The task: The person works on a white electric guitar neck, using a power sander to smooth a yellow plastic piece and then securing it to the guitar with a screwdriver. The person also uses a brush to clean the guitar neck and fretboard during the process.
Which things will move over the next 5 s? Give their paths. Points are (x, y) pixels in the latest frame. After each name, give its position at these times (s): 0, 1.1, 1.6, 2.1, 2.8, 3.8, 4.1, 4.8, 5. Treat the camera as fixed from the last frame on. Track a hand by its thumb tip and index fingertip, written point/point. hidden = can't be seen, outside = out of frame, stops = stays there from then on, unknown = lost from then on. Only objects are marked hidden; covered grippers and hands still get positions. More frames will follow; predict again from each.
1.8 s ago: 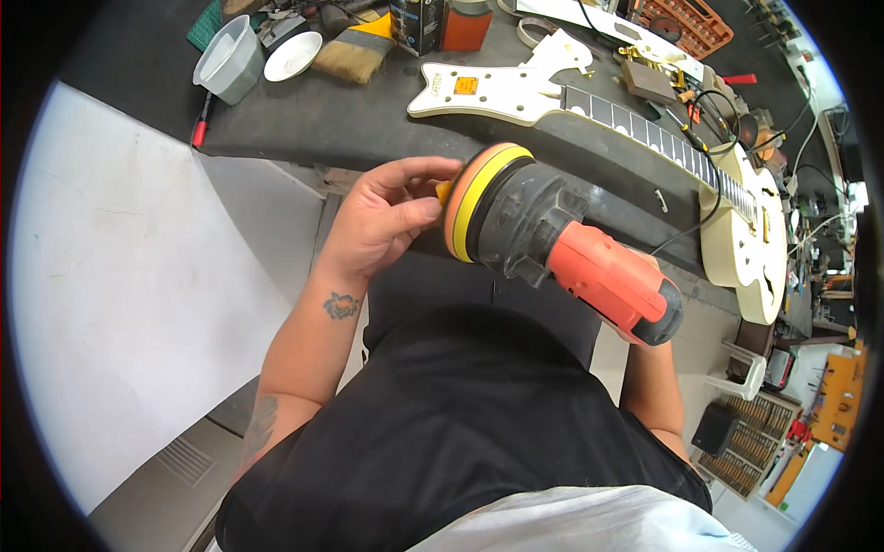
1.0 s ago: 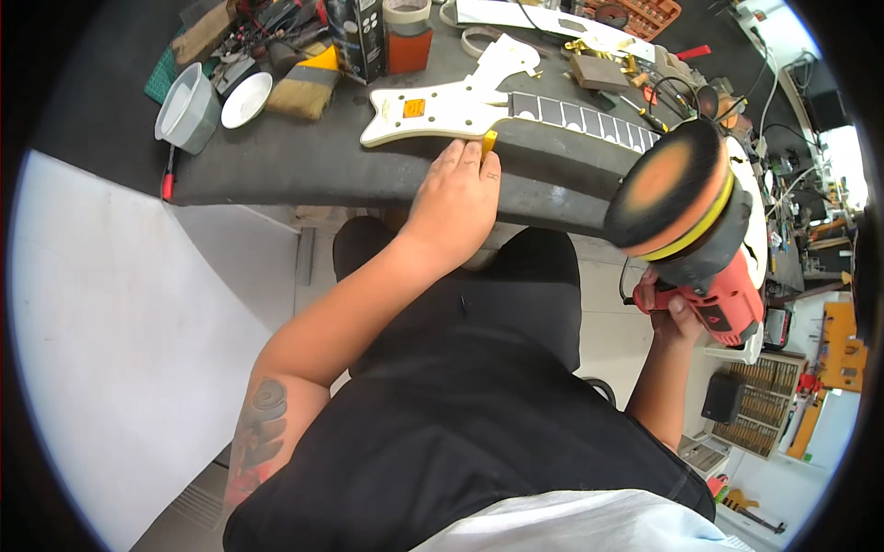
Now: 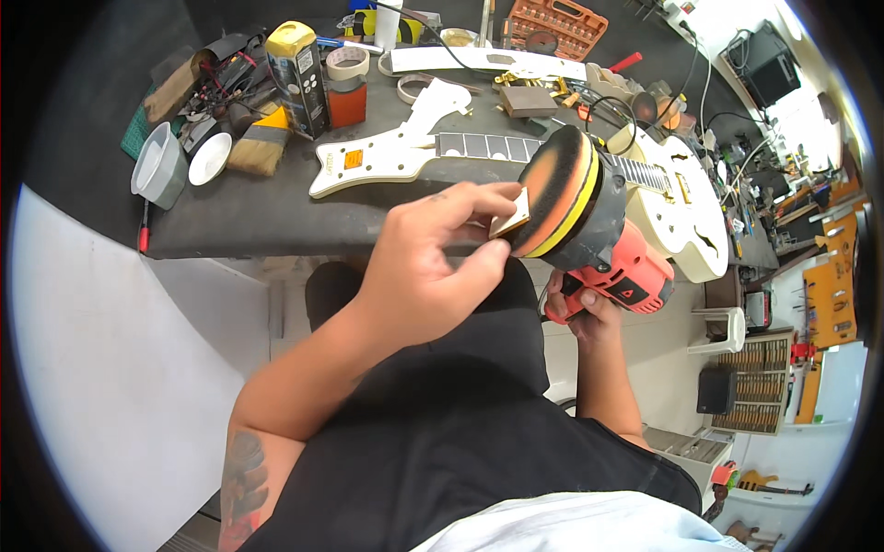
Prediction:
red power polisher with foam pad: (597, 232) (570, 247) (619, 229) (608, 236) (472, 245) (462, 231) stops
small yellow and white plastic piece: (510, 215) (475, 235) (346, 213) (278, 205) stops
yellow polishing compound bar in black box: (298, 79) (298, 79) (298, 79) (248, 72) (340, 311) (389, 324) (396, 310) (407, 319) (401, 317)
left hand: (498, 237)/(509, 211) (464, 251)/(482, 203) (297, 165)/(273, 143) (294, 94)/(255, 56) (360, 330)/(332, 298) (399, 355)/(369, 322) (404, 340)/(364, 313) (418, 343)/(382, 312) (415, 342)/(377, 309)
right hand: (588, 295)/(564, 257) (569, 307)/(557, 259) (602, 295)/(581, 259) (600, 303)/(576, 267) (513, 251)/(500, 268) (510, 247)/(533, 223) stops

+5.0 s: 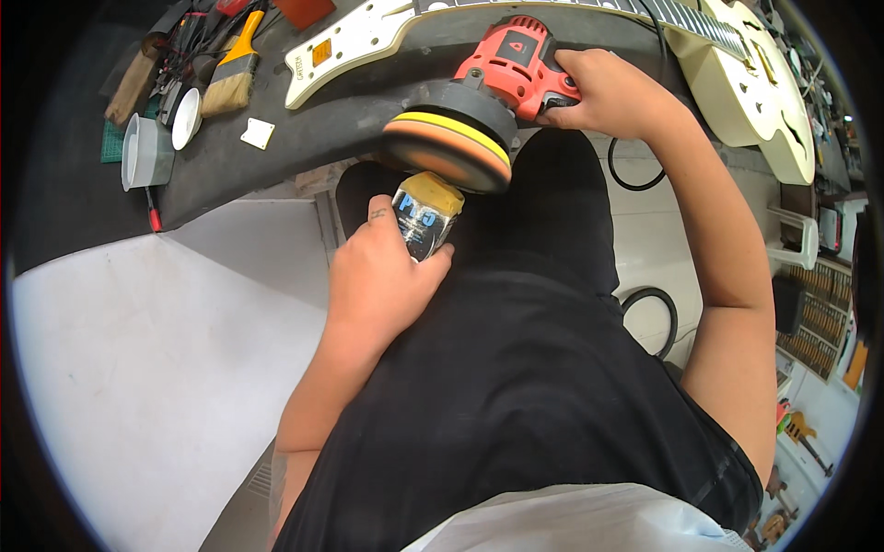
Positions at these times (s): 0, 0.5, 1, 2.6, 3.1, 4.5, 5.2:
red power polisher with foam pad: (479, 99) (483, 100) (482, 100) (484, 101) (487, 102) (501, 106) (503, 100)
yellow polishing compound bar in black box: (424, 217) (439, 220) (442, 222) (446, 222) (440, 220) (408, 219) (146, 167)
left hand: (440, 247)/(389, 214) (448, 252)/(403, 221) (450, 253)/(407, 220) (450, 255)/(411, 218) (448, 253)/(407, 218) (422, 255)/(377, 216) (151, 138)/(122, 167)

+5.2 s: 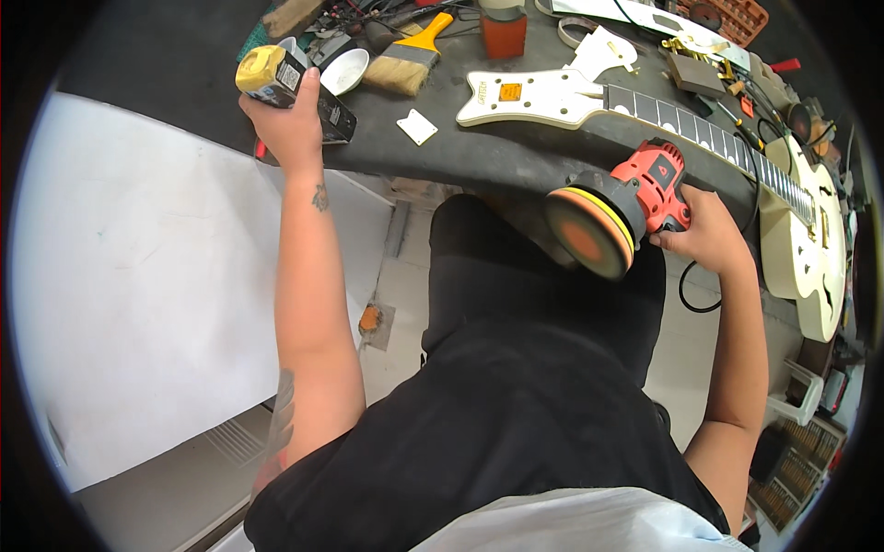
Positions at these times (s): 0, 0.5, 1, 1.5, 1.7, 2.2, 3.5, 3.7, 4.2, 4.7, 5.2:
small yellow and white plastic piece: (417, 127) (421, 125) (472, 161) (574, 228) (580, 230) hidden (566, 237) (585, 233) (560, 213) (531, 219) (543, 229)
left hand: (313, 69)/(263, 77) (420, 143)/(408, 131) (472, 186)/(454, 156) (561, 240)/(568, 219) (564, 239)/(576, 220) (562, 240)/(570, 210) (553, 256)/(555, 222) (572, 245)/(581, 223) (549, 229)/(550, 179) (511, 215)/(516, 181) (529, 234)/(524, 201)

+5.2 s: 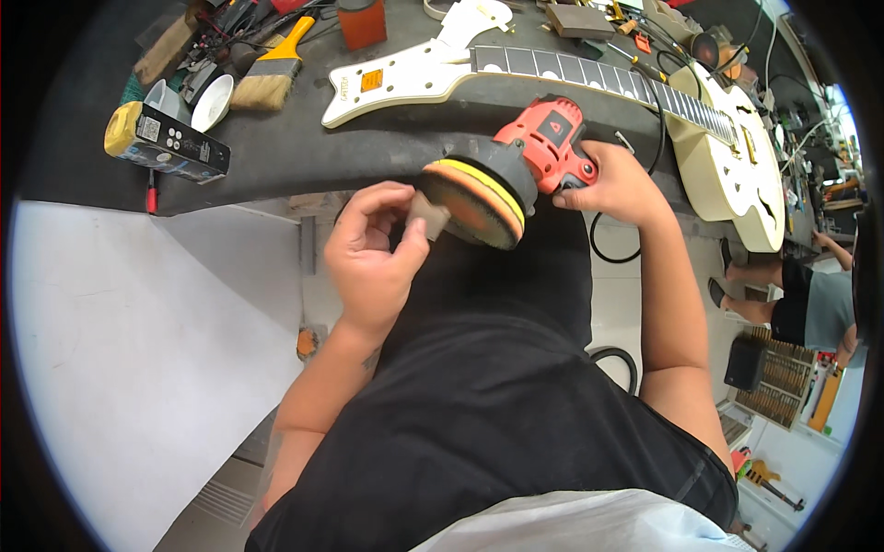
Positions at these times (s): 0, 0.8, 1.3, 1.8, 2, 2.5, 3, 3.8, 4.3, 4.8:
red power polisher with foam pad: (508, 167) (548, 194) (623, 168) (645, 173) (646, 169) (563, 199) (540, 215) (466, 232) (473, 255) (526, 226)
small yellow and white plastic piece: (428, 215) (431, 253) (361, 215) (277, 170) (278, 170) (374, 221) (425, 230) hidden hidden hidden
left hand: (419, 224)/(404, 190) (429, 261)/(443, 233) (313, 211)/(323, 181) (277, 186)/(279, 169) (275, 185)/(280, 160) (364, 252)/(363, 180) (418, 254)/(423, 205) (367, 212)/(375, 182) (400, 219)/(409, 180) (398, 253)/(415, 184)
right hand: (562, 205)/(587, 181) (580, 227)/(578, 184) (635, 249)/(605, 216) (650, 260)/(610, 225) (649, 263)/(613, 219) (566, 279)/(551, 223) (545, 276)/(543, 206) (508, 287)/(509, 253) (517, 301)/(510, 256) (546, 293)/(548, 236)

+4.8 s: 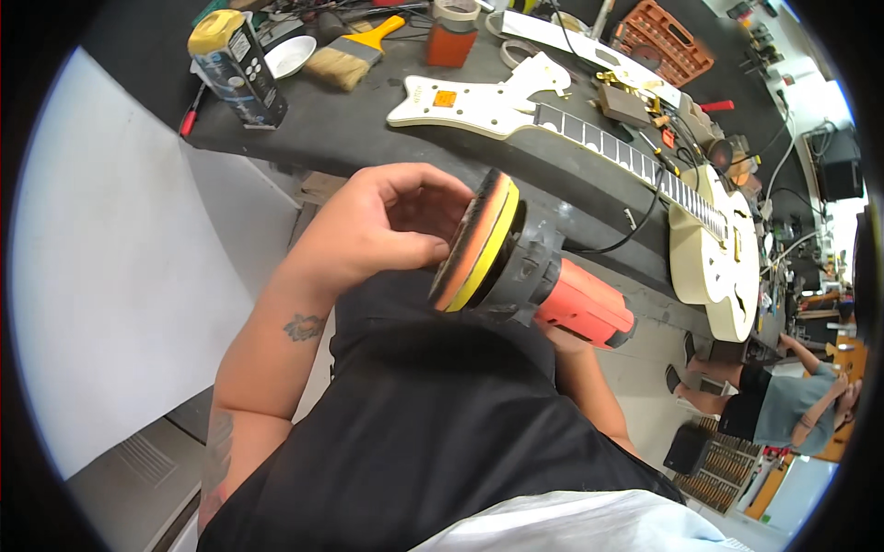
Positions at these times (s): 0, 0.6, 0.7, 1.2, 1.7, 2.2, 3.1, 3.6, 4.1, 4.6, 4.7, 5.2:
red power polisher with foam pad: (528, 265) (527, 263) (528, 262) (541, 258) (540, 252) (548, 248) (441, 263) (516, 246) (510, 245) (505, 248) stops
small yellow and white plastic piece: hidden (450, 237) (446, 243) (450, 234) (457, 228) (463, 231) (444, 231) (433, 231) (423, 228) (421, 216) (420, 216) (412, 218)
left hand: (434, 252)/(460, 198) (432, 268)/(453, 215) (430, 267)/(454, 218) (437, 259)/(462, 216) (444, 250)/(463, 211) (442, 251)/(465, 214) (394, 219)/(388, 173) (407, 248)/(437, 205) (396, 238)/(428, 196) (393, 233)/(424, 188) (393, 234)/(423, 189) (385, 238)/(415, 191)
right hand: (530, 329)/(547, 278) (524, 312)/(534, 266) (523, 313)/(532, 268) (534, 316)/(540, 269) (533, 315)/(542, 261) (533, 319)/(543, 259) (480, 306)/(477, 278) (518, 305)/(523, 250) (513, 306)/(515, 256) (506, 301)/(514, 252) stops

